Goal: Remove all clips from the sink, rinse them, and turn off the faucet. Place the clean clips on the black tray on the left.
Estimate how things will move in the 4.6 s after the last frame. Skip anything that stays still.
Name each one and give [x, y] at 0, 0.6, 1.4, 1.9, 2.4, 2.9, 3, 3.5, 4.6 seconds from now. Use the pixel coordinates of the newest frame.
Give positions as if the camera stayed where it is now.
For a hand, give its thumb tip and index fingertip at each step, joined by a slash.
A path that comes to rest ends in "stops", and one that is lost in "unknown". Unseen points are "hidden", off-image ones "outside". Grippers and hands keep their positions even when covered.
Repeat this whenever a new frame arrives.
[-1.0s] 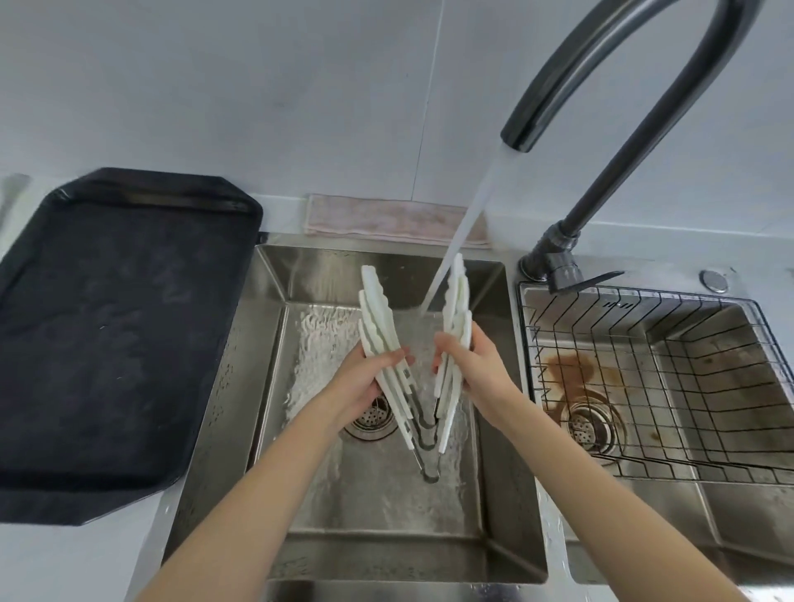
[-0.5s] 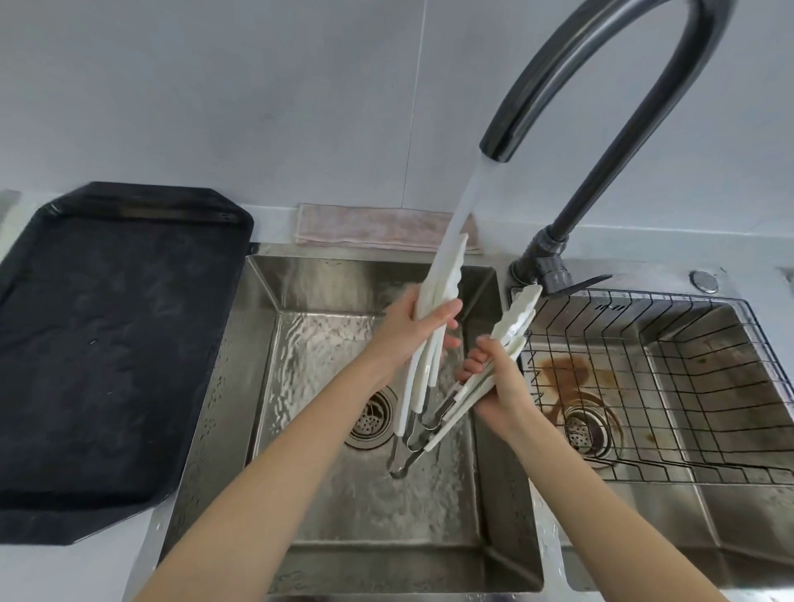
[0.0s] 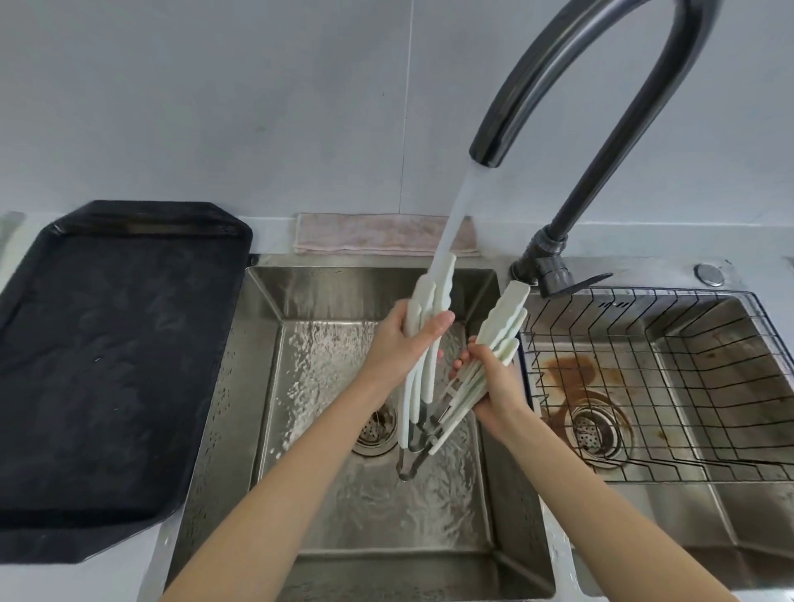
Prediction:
bunch of white tong clips: [447, 366] [435, 365] [423, 373] [428, 373] [415, 375] [378, 355] [348, 347] [203, 315] [160, 313]
left hand: [451, 310]/[441, 312] [414, 300]/[420, 304] [376, 303]/[393, 311] [406, 345]/[407, 335] [402, 364]/[402, 359] [358, 340]/[354, 337] [330, 330]/[321, 321] [171, 293]/[157, 276] [153, 316]/[137, 291]
right hand: [462, 346]/[465, 344] [571, 301]/[581, 298] [519, 300]/[556, 289] [447, 367]/[450, 354] [437, 365]/[444, 367] [394, 352]/[410, 349] [370, 342]/[391, 338] [224, 298]/[282, 279] [165, 331]/[186, 268]

